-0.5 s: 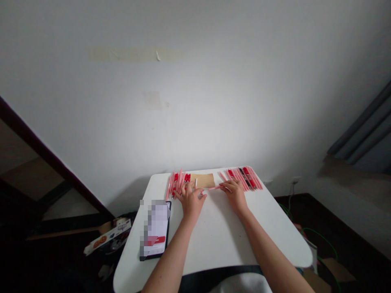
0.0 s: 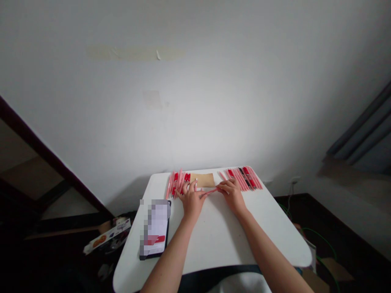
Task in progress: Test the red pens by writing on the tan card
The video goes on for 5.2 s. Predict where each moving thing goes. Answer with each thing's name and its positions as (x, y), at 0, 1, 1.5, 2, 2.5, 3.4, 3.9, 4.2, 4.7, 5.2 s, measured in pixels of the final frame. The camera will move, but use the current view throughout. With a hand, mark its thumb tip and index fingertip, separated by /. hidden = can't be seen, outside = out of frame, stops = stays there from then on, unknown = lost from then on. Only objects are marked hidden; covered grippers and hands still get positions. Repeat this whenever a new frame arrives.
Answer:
left hand: (205, 196)/(206, 193) (205, 194)/(204, 194) (206, 195)/(205, 194) (205, 194)/(205, 193) (198, 192)/(198, 189) (195, 192)/(194, 188) (194, 191)/(192, 188) (193, 191)/(191, 188) (194, 189)/(193, 188) (204, 190)/(204, 190)
right hand: (219, 188)/(215, 187) (222, 185)/(219, 184) (222, 186)/(219, 185) (222, 186)/(219, 185) (218, 190)/(214, 190) (214, 192)/(207, 190) (215, 191)/(208, 188) (217, 191)/(210, 188) (217, 190)/(211, 188) (219, 188)/(213, 184)

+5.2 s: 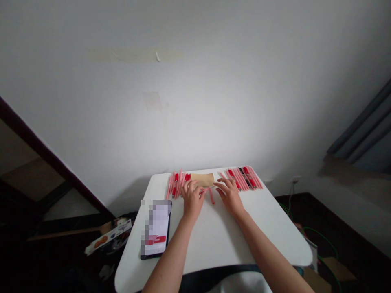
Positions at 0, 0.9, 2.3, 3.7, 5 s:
white pen refill: (203, 187) (208, 188) (213, 185) (225, 183) (227, 181)
pink pen cap: hidden hidden (197, 188) (200, 199) (208, 205)
left hand: (205, 190)/(204, 190) (202, 190)/(203, 190) (198, 187)/(196, 187) (242, 239)/(232, 201) (210, 205)/(205, 194)
right hand: (219, 188)/(213, 184) (219, 187)/(215, 188) (222, 185)/(219, 186) (228, 183)/(225, 183) (230, 181)/(227, 181)

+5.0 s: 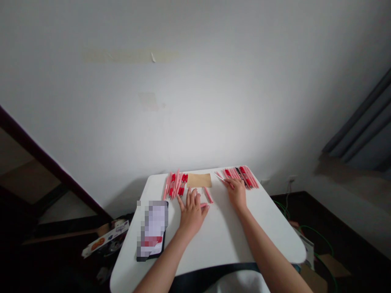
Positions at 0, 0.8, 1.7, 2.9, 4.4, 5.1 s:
white pen refill: (223, 181) (223, 181) (222, 180) (223, 181) (220, 182) (207, 192)
pink pen cap: (204, 205) (199, 204) (192, 198) (189, 193) (188, 192) hidden
left hand: (207, 205)/(201, 195) (200, 203)/(196, 203) (191, 196)/(187, 193) (189, 201)/(191, 192) (188, 197)/(185, 194) (200, 196)/(201, 196)
right hand: (226, 181)/(224, 181) (226, 181)/(223, 181) (226, 182)/(223, 182) (225, 181)/(223, 182) (224, 182)/(221, 182) (215, 188)/(213, 188)

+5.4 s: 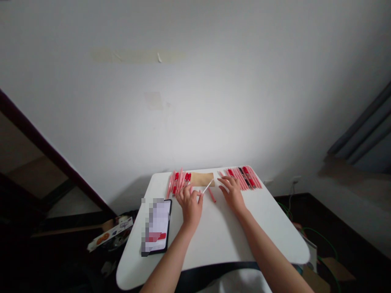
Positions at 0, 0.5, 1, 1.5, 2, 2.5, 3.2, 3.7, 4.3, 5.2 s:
left hand: (200, 195)/(200, 196) (201, 198)/(200, 197) (202, 199)/(200, 197) (190, 197)/(188, 192) (191, 199)/(190, 193) (191, 199)/(191, 192) (191, 198)/(189, 191) (191, 199)/(189, 190) (199, 195)/(198, 191) (198, 193)/(198, 193)
right hand: (221, 186)/(218, 179) (224, 185)/(220, 180) (223, 186)/(218, 181) (220, 190)/(213, 186) (219, 190)/(213, 187) (211, 189)/(208, 186) (208, 192)/(205, 188) (209, 192)/(205, 189) (208, 195)/(205, 191) (217, 191)/(217, 188)

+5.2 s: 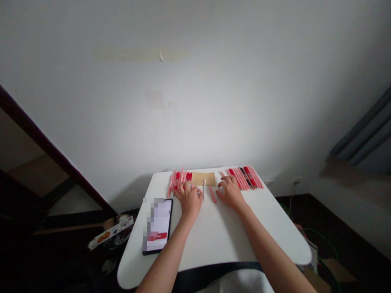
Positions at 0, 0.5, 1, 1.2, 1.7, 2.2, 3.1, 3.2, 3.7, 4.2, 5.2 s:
right hand: (218, 190)/(218, 188) (222, 189)/(218, 188) (222, 188)/(218, 189) (222, 188)/(218, 187) (217, 190)/(214, 190) (216, 190)/(214, 189) (213, 191)/(211, 191) (213, 191)/(211, 192) (213, 190)/(211, 191) (213, 189)/(211, 191) (215, 189)/(210, 187)

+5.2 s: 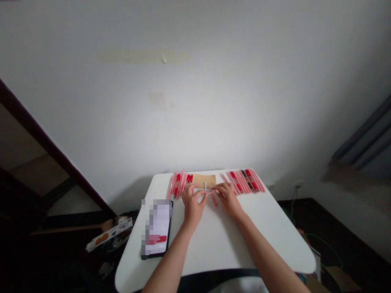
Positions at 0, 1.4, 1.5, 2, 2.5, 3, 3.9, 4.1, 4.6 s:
pink pen barrel: (214, 199) (214, 196) (214, 196) (214, 190) (212, 192) (211, 194) (218, 185) (218, 185) (215, 192)
right hand: (216, 191)/(211, 190) (216, 194)/(213, 195) (216, 194)/(214, 194) (219, 190)/(216, 189) (216, 192)/(213, 191) (215, 193)/(212, 192) (221, 188)/(219, 185) (220, 188)/(218, 186) (218, 190)/(214, 190)

